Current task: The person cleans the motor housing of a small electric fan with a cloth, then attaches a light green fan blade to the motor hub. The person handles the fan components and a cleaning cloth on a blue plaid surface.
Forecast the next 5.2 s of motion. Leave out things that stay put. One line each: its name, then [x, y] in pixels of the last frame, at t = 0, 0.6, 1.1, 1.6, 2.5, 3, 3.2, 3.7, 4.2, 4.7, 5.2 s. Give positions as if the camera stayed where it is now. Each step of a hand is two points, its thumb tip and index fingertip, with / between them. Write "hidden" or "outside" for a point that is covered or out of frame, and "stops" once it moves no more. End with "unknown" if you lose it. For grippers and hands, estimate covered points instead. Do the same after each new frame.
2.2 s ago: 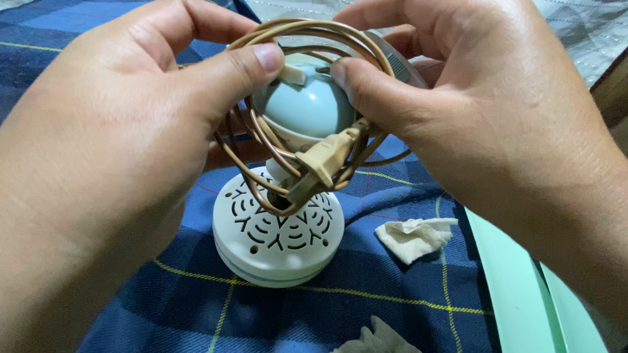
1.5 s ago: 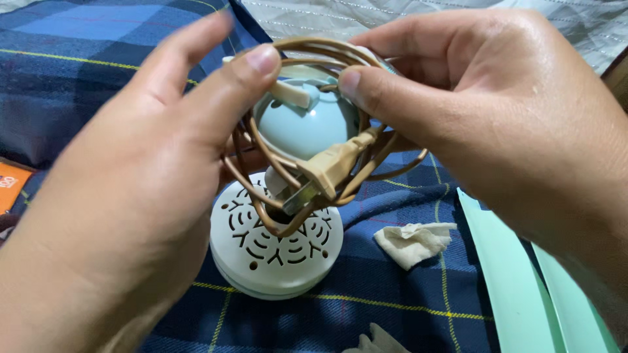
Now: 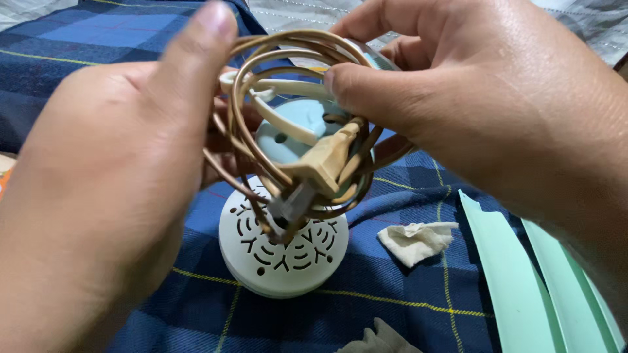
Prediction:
white and light blue fan motor housing with brown cord: [290, 196] [291, 205] [296, 203] [300, 207] [288, 201] [290, 206] [290, 206] [290, 205] [291, 206] [289, 209] [286, 210]
left hand: [208, 25]/[268, 107] [250, 67]/[262, 131] [224, 58]/[274, 108] [223, 72]/[280, 87] [246, 73]/[292, 72] [222, 76]/[275, 89] [206, 97]/[269, 94] [220, 84]/[277, 80] [221, 110]/[274, 85] [236, 122]/[279, 102] [218, 147]/[266, 92]
right hand: [335, 81]/[332, 56] [315, 83]/[328, 73] [301, 87]/[300, 60] [307, 72]/[302, 61] [323, 78]/[296, 82] [335, 98]/[293, 85] [330, 99]/[288, 87] [345, 66]/[299, 96] [352, 44]/[293, 70] [321, 98]/[290, 88] [343, 122]/[307, 89]

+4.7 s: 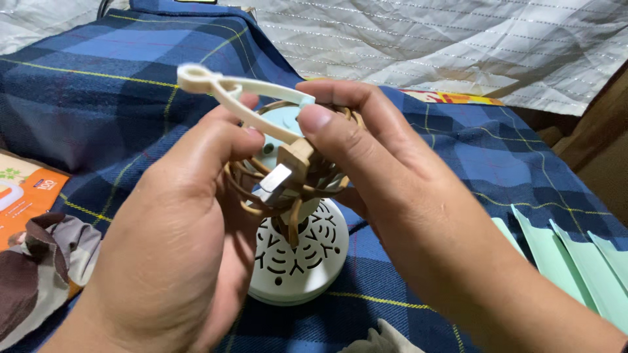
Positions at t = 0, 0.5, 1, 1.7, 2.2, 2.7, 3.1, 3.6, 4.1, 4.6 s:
white and light blue fan motor housing with brown cord: [295, 209] [292, 210] [294, 210] [291, 221] [291, 221] [299, 218] [293, 215] [293, 224] stops
left hand: [245, 129]/[285, 111] [229, 153]/[272, 101] [211, 122]/[262, 115] [170, 174]/[236, 149] [191, 140]/[258, 129] [246, 116]/[280, 83] [221, 135]/[256, 112] [252, 117]/[280, 74] [263, 104]/[266, 80] [109, 157]/[166, 132]
right hand: [324, 109]/[295, 98] [344, 130]/[310, 98] [370, 127]/[313, 124] [369, 164]/[313, 166] [382, 147]/[330, 142] [290, 55]/outside [342, 80]/[353, 61] [376, 142]/[322, 101] [422, 64]/[348, 60] [441, 142]/[377, 129]

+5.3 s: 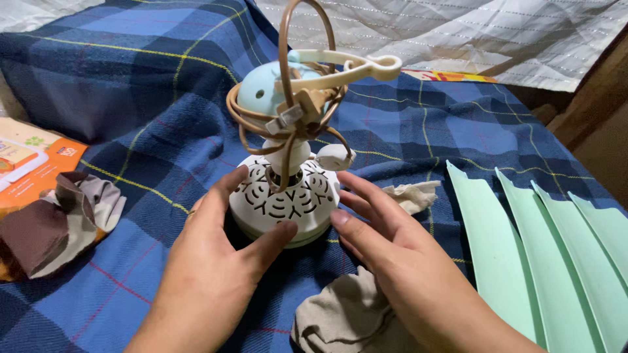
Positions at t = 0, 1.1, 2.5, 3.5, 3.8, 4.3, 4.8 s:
white and light blue fan motor housing with brown cord: [286, 172] [312, 240] [317, 237] [315, 266] [309, 260] [309, 258] [321, 284]
small crumpled off-white wipe: [412, 197] [412, 197] [412, 197] [412, 197] [412, 197] [392, 195] [335, 229]
left hand: [287, 226]/[240, 171] [265, 252]/[267, 269] [275, 231]/[290, 246] [237, 240]/[276, 253] [237, 240]/[275, 255] [223, 233]/[255, 251] [278, 222]/[268, 175]
right hand: [342, 220]/[338, 182] [399, 260]/[398, 276] [402, 247]/[355, 257] outside/[371, 291] [417, 283]/[401, 248] [398, 209]/[392, 185] [394, 229]/[353, 196]

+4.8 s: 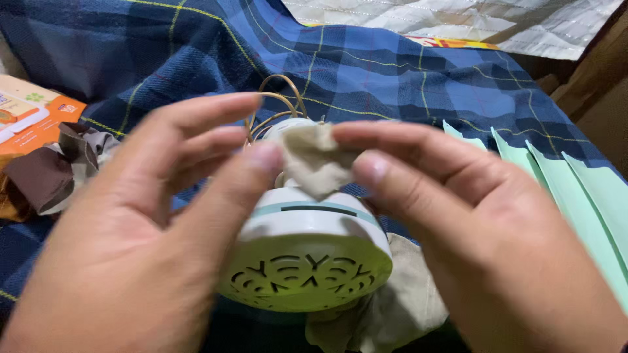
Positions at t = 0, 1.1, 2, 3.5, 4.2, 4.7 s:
white and light blue fan motor housing with brown cord: [304, 226] [304, 237] [300, 223] [330, 210] [321, 219] [328, 205]
small crumpled off-white wipe: [314, 159] [305, 211] [239, 188] [269, 180] [287, 155] [257, 163]
left hand: [262, 162]/[255, 121] [307, 241]/[305, 185] [224, 213]/[264, 197] [247, 208]/[280, 203] [266, 165]/[313, 164] [242, 180]/[295, 176]
right hand: [377, 168]/[340, 142] [369, 223]/[317, 190] [375, 209]/[321, 210] [397, 202]/[355, 186] [326, 270]/[348, 197] [356, 232]/[364, 176]

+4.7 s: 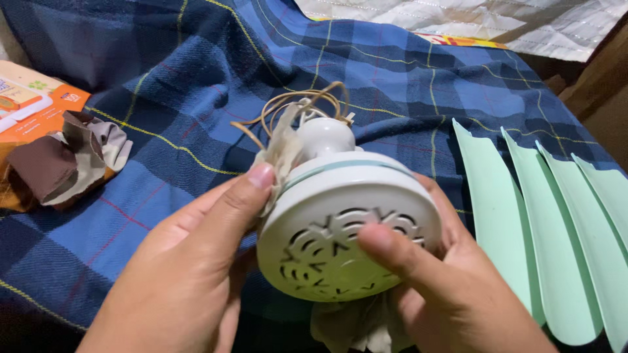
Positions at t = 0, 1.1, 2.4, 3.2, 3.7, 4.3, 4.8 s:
small crumpled off-white wipe: [280, 157] [282, 148] [333, 185] [311, 177] [305, 140] [267, 190] [283, 159]
left hand: [258, 174]/[309, 173] [273, 185]/[310, 186] [324, 209]/[337, 145] [315, 205]/[340, 154] [313, 171]/[328, 163] [269, 167]/[340, 159] [316, 164]/[358, 157]
right hand: [371, 229]/[375, 174] [392, 219]/[376, 181] [400, 213]/[369, 179] [419, 192]/[366, 185] [400, 203]/[364, 189] [408, 199]/[361, 186] [403, 204]/[366, 184]

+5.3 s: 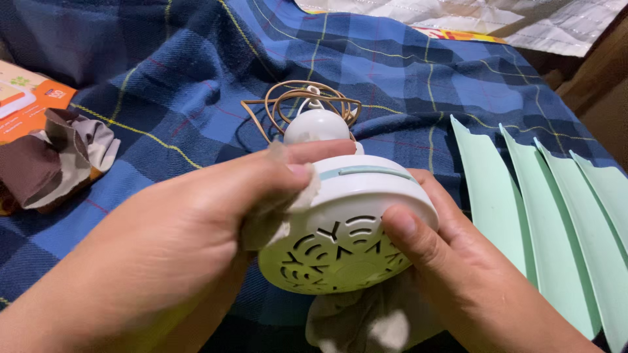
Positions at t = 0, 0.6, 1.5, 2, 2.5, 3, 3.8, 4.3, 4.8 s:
white and light blue fan motor housing with brown cord: [343, 201] [346, 204] [344, 204] [342, 208] [340, 212] [342, 215] [339, 214] [342, 201] [331, 196]
small crumpled off-white wipe: [282, 204] [293, 198] [277, 185] [302, 162] [284, 168] [308, 161] [285, 167] [293, 198] [265, 175]
left hand: [291, 161]/[349, 156] [305, 163]/[358, 171] [289, 171]/[338, 158] [336, 171]/[367, 180] [320, 175]/[359, 185] [338, 169]/[369, 183] [312, 166]/[358, 167] [286, 173]/[344, 165] [263, 156]/[336, 155]
right hand: [404, 208]/[366, 183] [412, 210]/[357, 185] [413, 208]/[359, 188] [396, 216]/[356, 187] [394, 227]/[351, 194] [391, 229]/[361, 193] [398, 226]/[350, 193] [434, 197]/[364, 175] [414, 195]/[370, 168]

